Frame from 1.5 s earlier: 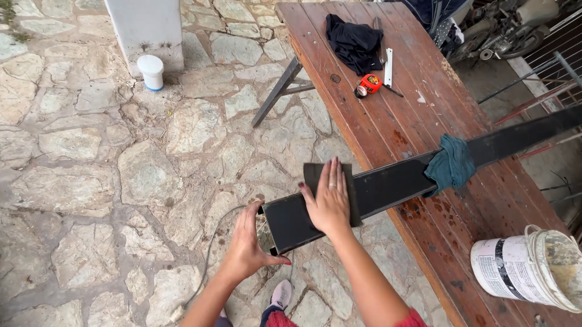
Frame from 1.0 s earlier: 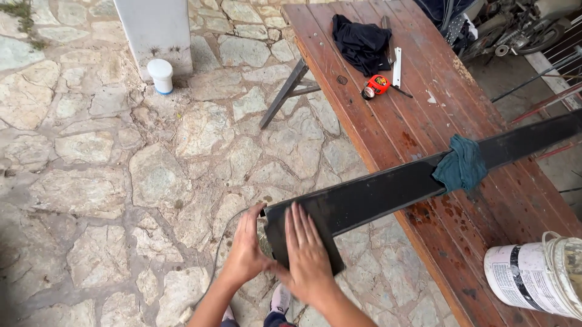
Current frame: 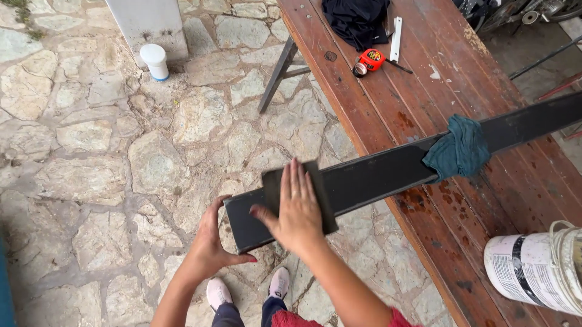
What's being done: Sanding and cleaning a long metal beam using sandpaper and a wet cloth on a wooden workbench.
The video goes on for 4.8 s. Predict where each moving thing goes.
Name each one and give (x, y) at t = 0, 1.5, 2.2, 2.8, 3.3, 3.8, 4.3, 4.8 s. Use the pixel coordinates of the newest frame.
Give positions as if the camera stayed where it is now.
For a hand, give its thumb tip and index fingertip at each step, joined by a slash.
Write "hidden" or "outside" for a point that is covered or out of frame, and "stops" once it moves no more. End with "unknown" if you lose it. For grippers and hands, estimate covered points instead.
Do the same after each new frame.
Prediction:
dark sandpaper sheet: (298, 200) (353, 180) (351, 180) (378, 190) (354, 201) (379, 182) (364, 204) (381, 178)
long black metal beam: (409, 166) (407, 166) (418, 159) stops
left hand: (254, 258)/(224, 196) (218, 213)/(223, 195) stops
right hand: (261, 204)/(296, 162) (309, 192)/(339, 153) (311, 193)/(343, 152) (332, 196)/(361, 159) (318, 200)/(346, 161) (338, 183)/(369, 150) (327, 212)/(353, 166) (343, 188)/(373, 151)

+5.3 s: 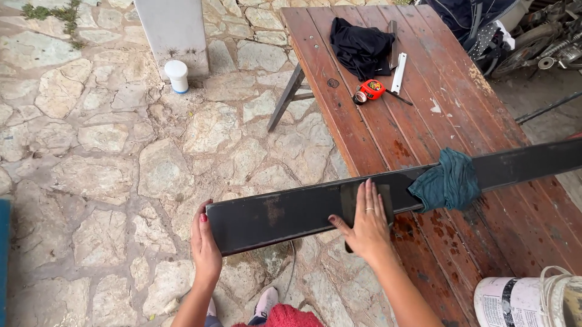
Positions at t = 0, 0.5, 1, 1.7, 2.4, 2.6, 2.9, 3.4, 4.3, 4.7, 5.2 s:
dark sandpaper sheet: (367, 215) (334, 222) (344, 214) (334, 217) (350, 209) (267, 229) (293, 224) (280, 246) (282, 214) (284, 210) (250, 226)
long black metal beam: (400, 191) (397, 194) (392, 194) (392, 194) (384, 195) (379, 196) (374, 192) (376, 194) (362, 196) (374, 192) (374, 192)
left hand: (201, 219)/(211, 203) (200, 219)/(211, 204) (199, 221)/(210, 204) (202, 220)/(210, 204) (205, 225)/(209, 204) (188, 225)/(208, 201) (186, 228)/(206, 200) (189, 226)/(210, 203) (165, 216)/(193, 197) (171, 217)/(197, 194) (177, 205)/(188, 183)
right hand: (327, 217)/(360, 183) (299, 222)/(331, 182) (302, 217)/(338, 184) (292, 218)/(328, 187) (302, 205)/(335, 180) (229, 248)/(263, 197) (251, 244)/(287, 197) (242, 268)/(275, 214) (234, 213)/(277, 183) (242, 211)/(285, 182) (209, 248)/(244, 193)

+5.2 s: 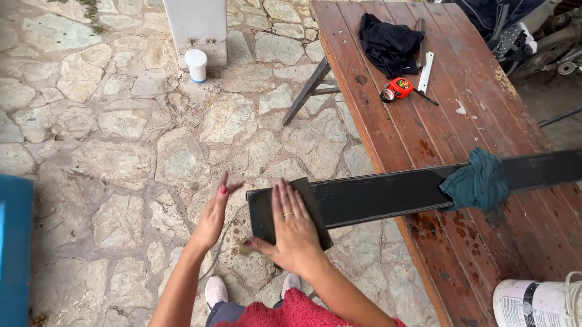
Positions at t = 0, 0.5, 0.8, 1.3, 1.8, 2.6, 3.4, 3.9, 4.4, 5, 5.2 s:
dark sandpaper sheet: (289, 216) (293, 226) (348, 230) (281, 227) (304, 241) (315, 230) (277, 224) (334, 228) (281, 213) (300, 228) (321, 207)
long black metal beam: (416, 190) (416, 190) (399, 196) (404, 198) (403, 198) (403, 197) (408, 194) (417, 195) (424, 192) stops
left hand: (226, 191)/(230, 171) (339, 229)/(299, 196) (392, 247)/(344, 201) (348, 232)/(293, 201) (363, 248)/(319, 210) (360, 241)/(317, 198) (331, 224)/(286, 195) (369, 239)/(341, 199) (340, 228)/(295, 189) (350, 241)/(320, 200) (369, 223)/(322, 179)
right hand: (252, 235)/(282, 184) (471, 156)/(490, 144) (455, 158)/(479, 148) (455, 160)/(476, 149) (452, 157)/(475, 149) (445, 155)/(470, 147) stops

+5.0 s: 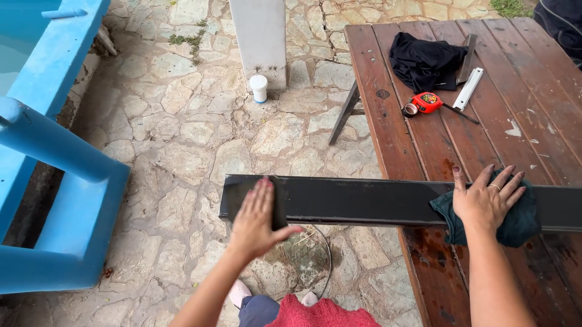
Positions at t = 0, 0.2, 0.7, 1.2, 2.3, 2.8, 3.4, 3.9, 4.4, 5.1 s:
dark sandpaper sheet: (256, 203) (284, 192) (275, 203) (255, 198) (234, 195) (261, 185) (377, 214) (359, 217) (310, 203) (404, 226)
long black metal beam: (403, 203) (404, 198) (406, 203) (409, 199) (410, 201) (409, 199) (405, 205) (409, 204) (414, 206) (420, 202)
left hand: (309, 229)/(276, 180) (329, 215)/(294, 168) (325, 223)/(292, 177) (309, 213)/(270, 178) (301, 210)/(258, 172) (322, 198)/(272, 165) (420, 236)/(379, 182) (403, 245)/(372, 189) (366, 223)/(328, 177) (445, 264)/(420, 197)

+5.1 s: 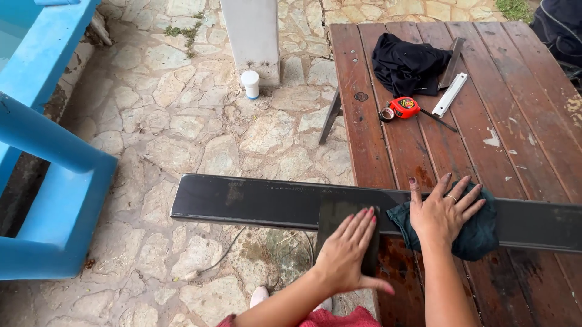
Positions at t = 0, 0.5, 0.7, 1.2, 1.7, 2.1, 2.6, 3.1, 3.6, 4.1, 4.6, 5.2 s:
dark sandpaper sheet: (348, 238) (315, 222) (335, 206) (347, 237) (305, 205) (321, 211) (297, 212) (269, 205) (235, 190) (187, 203) (216, 204) (298, 212)
long black metal beam: (380, 211) (381, 214) (387, 212) (391, 212) (394, 211) (392, 211) (387, 211) (389, 211) (383, 211) (373, 210) (365, 208) (368, 209)
left hand: (387, 279)/(366, 209) (360, 259)/(342, 198) (376, 253)/(348, 188) (389, 286)/(367, 211) (355, 248)/(331, 190) (368, 241)/(335, 190) (354, 235)/(313, 192) (331, 235)/(294, 184) (302, 211)/(263, 170) (250, 200)/(205, 175) (282, 216)/(232, 183) (350, 236)/(313, 186)

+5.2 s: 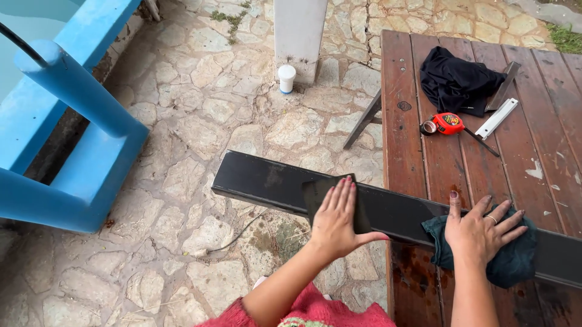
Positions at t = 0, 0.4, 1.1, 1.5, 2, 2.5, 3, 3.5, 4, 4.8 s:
dark sandpaper sheet: (336, 205) (313, 199) (307, 226) (303, 225) (249, 204) (237, 188) (307, 194) (360, 228) (339, 226) (372, 237)
long black metal beam: (397, 217) (395, 217) (394, 215) (392, 215) (393, 215) (398, 215) (397, 216) (398, 218) (408, 222) (419, 223)
left hand: (386, 238)/(353, 183) (357, 218)/(318, 172) (343, 250)/(313, 195) (340, 254)/(313, 195) (291, 237)/(264, 186) (293, 211)/(257, 167) (352, 223)/(314, 173) (399, 259)/(367, 195) (377, 263)/(357, 202) (404, 287)/(394, 216)

